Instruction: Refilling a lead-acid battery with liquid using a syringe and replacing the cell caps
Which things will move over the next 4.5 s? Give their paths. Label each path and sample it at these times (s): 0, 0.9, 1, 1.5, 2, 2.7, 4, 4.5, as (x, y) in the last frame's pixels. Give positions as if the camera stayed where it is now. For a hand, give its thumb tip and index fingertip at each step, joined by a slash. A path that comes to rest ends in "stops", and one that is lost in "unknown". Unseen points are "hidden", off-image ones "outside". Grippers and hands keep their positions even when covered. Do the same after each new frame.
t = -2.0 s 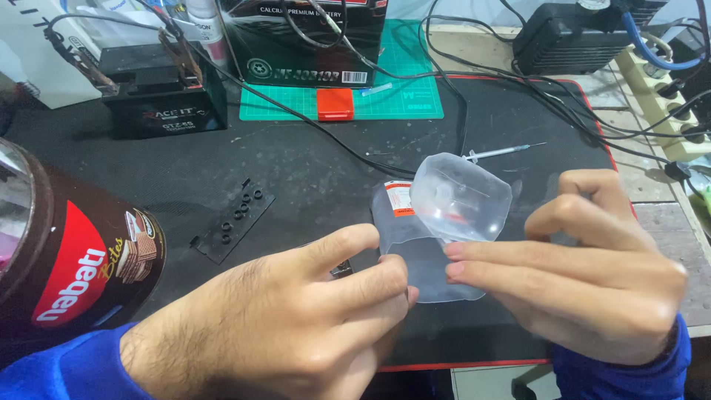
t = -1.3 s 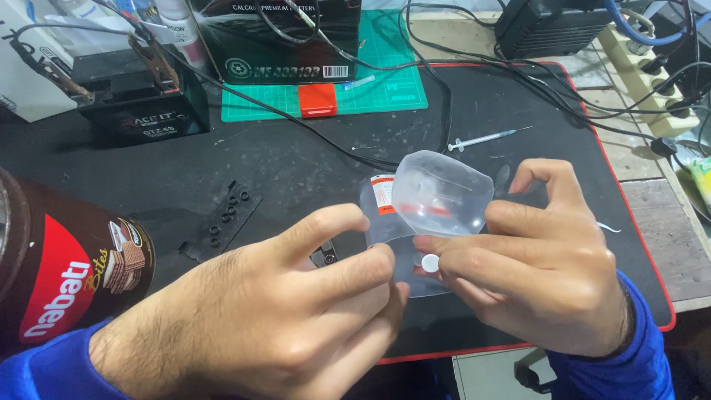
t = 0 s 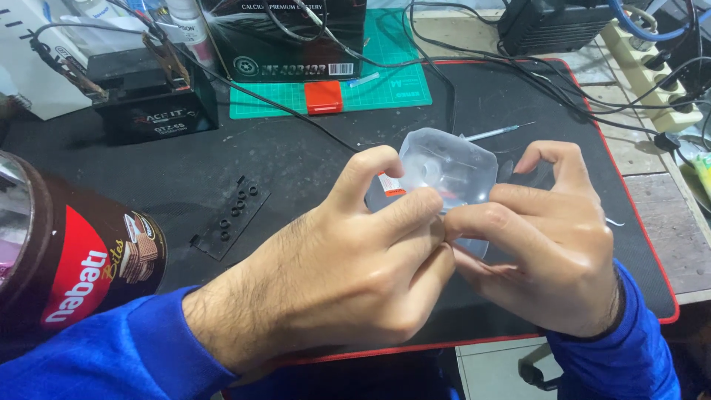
translucent plastic bottle with cut funnel top: (444, 187) (437, 186) (435, 182) (440, 177) (434, 181) (428, 185) (431, 175) (433, 170)
left hand: (430, 232)/(403, 263) (394, 232)/(385, 268) (390, 230)/(387, 265) (403, 241)/(404, 260) (408, 245)/(405, 259) (406, 250)/(408, 258) (415, 241)/(410, 250) (407, 240)/(400, 253)
right hand: (447, 222)/(449, 223) (424, 236)/(423, 222) (421, 233)/(430, 226) (469, 225)/(466, 237) (463, 230)/(466, 241) (468, 224)/(453, 248) (451, 224)/(470, 245) (452, 217)/(465, 231)

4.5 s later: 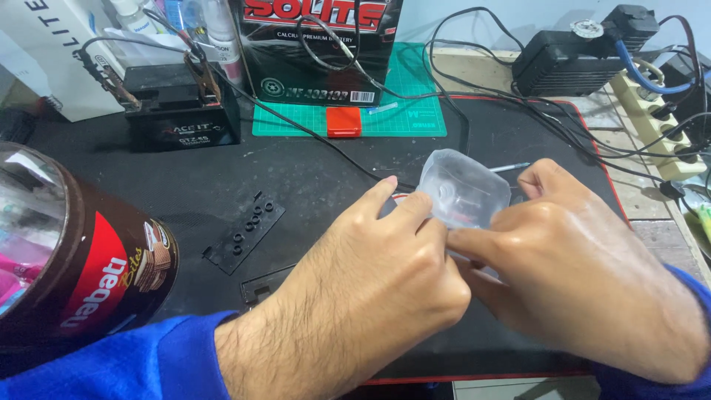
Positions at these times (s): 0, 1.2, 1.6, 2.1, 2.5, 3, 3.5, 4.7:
left hand: (431, 274)/(423, 286) (424, 267)/(419, 275) (407, 230)/(413, 240) (412, 240)/(409, 250) (401, 253)/(404, 266) (400, 242)/(400, 270) (396, 253)/(401, 273) (399, 259)/(408, 285)
right hand: (473, 253)/(486, 269) (478, 346)/(450, 289) (466, 330)/(443, 263) (460, 332)/(444, 284) (455, 336)/(444, 289) (452, 336)/(454, 290) (450, 318)/(459, 286) (446, 304)/(462, 269)

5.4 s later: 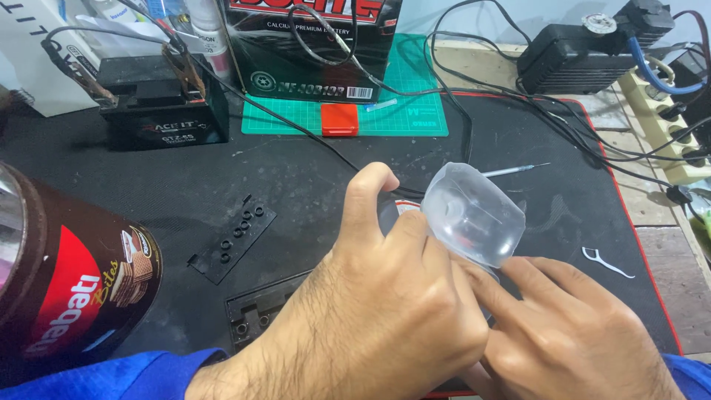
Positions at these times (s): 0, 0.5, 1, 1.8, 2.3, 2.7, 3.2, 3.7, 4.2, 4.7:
translucent plastic bottle with cut funnel top: (464, 230) (459, 230) (456, 224) (465, 220) (467, 219) (469, 216) (473, 205) (469, 207) (470, 201) (466, 210)
left hand: (427, 286)/(425, 300) (413, 283)/(413, 314) (408, 264)/(415, 295) (396, 276)/(408, 297) (405, 278)/(415, 297) (409, 276)/(420, 298) (393, 261)/(420, 282) (415, 269)/(413, 287) (436, 278)/(436, 292) (423, 281)/(423, 306)
right hand: (449, 328)/(473, 293) (442, 328)/(486, 325) (438, 328)/(452, 289) (446, 329)/(442, 283) (448, 320)/(466, 293) (442, 314)/(486, 312) (464, 311)/(486, 307) (446, 319)/(480, 293) (473, 324)/(466, 273) (478, 326)/(467, 277)

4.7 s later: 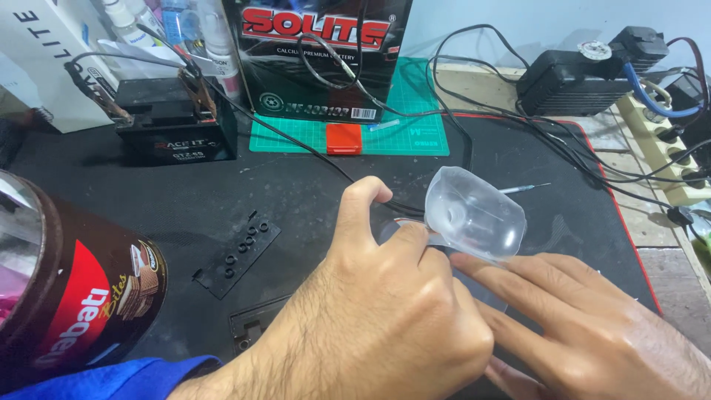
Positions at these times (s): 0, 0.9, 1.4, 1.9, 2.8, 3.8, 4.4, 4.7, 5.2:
translucent plastic bottle with cut funnel top: (464, 233) (458, 241) (465, 246) (467, 247) (472, 241) (473, 235) (470, 239) (466, 231) (458, 248)
left hand: (423, 303)/(422, 328) (416, 294)/(413, 324) (428, 289)/(416, 323) (448, 292)/(418, 322) (450, 278)/(414, 323) (448, 278)/(432, 296) (446, 277)/(421, 317) (433, 274)/(415, 312) (385, 243)/(361, 299)
right hand: (477, 348)/(466, 299) (462, 337)/(487, 326) (483, 305)/(499, 334) (458, 325)/(514, 361) (473, 311)/(510, 352) (447, 324)/(489, 329) (447, 336)/(490, 317) (445, 320)/(477, 319) (453, 311)/(439, 293)

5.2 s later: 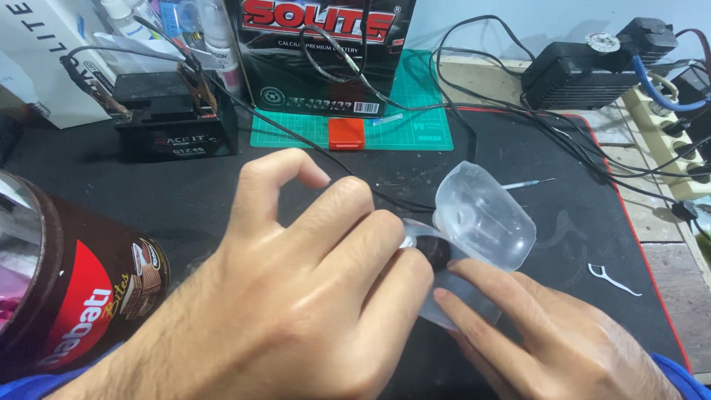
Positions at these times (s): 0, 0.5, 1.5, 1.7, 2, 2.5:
translucent plastic bottle with cut funnel top: (464, 244) (466, 235) (487, 204) (522, 195) (466, 285) hidden
left hand: (393, 241)/(368, 298) (417, 267)/(398, 317) (448, 222)/(432, 278) (474, 207)/(482, 256) (495, 167)/(518, 219) outside/(677, 339)
right hand: (459, 308)/(445, 289) (463, 307)/(453, 301) (460, 282)/(486, 292) (468, 289)/(525, 282) (497, 234)/(529, 250) (547, 220)/(627, 215)

